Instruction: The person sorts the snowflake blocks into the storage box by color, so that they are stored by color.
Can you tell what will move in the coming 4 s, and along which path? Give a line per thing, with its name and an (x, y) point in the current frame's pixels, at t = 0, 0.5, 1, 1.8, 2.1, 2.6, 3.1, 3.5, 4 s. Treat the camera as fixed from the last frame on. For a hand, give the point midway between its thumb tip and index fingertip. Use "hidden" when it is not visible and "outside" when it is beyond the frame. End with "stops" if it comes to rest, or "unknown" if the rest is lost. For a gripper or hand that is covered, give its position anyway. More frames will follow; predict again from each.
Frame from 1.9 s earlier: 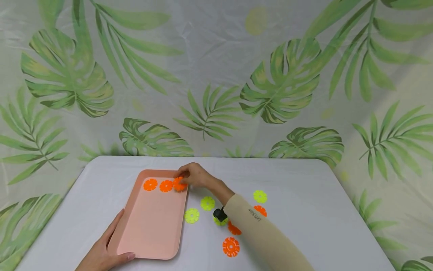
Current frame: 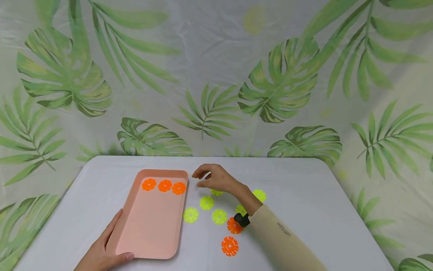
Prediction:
right hand: (199, 180) (208, 184) (217, 187) (231, 195) (238, 199) (250, 206) (257, 210) stops

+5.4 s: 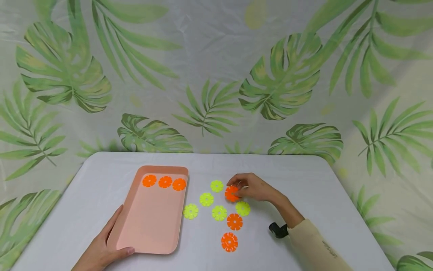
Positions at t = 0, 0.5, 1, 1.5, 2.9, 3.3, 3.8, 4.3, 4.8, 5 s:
orange snowflake block: (233, 193) (219, 189) (206, 188) (189, 188) (176, 197) stops
right hand: (234, 190) (222, 186) (209, 185) (191, 185) (180, 193) (180, 190) (180, 190) (180, 186) (196, 176) (202, 177)

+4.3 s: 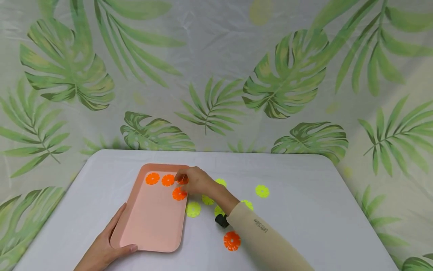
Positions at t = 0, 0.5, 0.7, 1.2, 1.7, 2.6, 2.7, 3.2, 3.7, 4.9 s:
right hand: (182, 184) (198, 175) (205, 175) (218, 183) (229, 191) (237, 207) (237, 209) (237, 217) (240, 219) (233, 212)

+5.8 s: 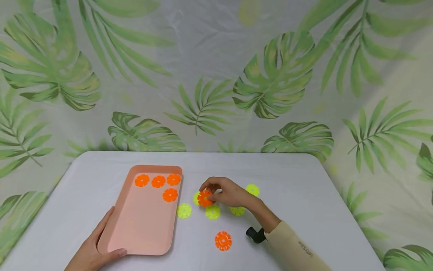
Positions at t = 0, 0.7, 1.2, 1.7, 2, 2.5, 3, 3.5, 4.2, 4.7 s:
orange snowflake block: (206, 198) (191, 189) (181, 185) (173, 185) (169, 185) (163, 186) (159, 190) (157, 192) (153, 195) (153, 195)
right hand: (207, 195) (193, 185) (183, 183) (176, 182) (172, 182) (167, 183) (163, 187) (162, 189) (158, 191) (157, 189)

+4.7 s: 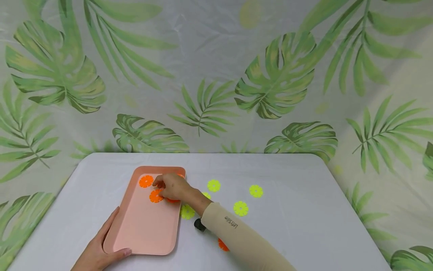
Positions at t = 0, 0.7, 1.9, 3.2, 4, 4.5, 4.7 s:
right hand: (161, 190) (166, 184) (198, 185) (217, 204) (222, 221) (226, 233) (226, 238)

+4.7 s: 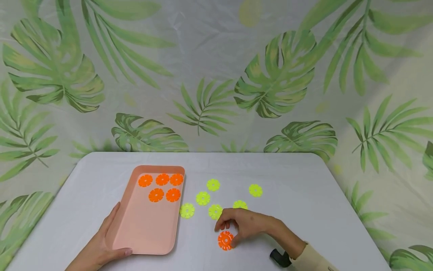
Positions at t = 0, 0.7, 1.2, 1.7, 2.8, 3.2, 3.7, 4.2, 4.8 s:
orange snowflake block: (226, 240) (224, 235) (222, 229) (216, 222) (191, 197) (183, 192) (172, 190) (166, 191) (153, 193)
right hand: (226, 237) (226, 234) (224, 226) (218, 218) (194, 194) (187, 190) (177, 187) (170, 188) (159, 190)

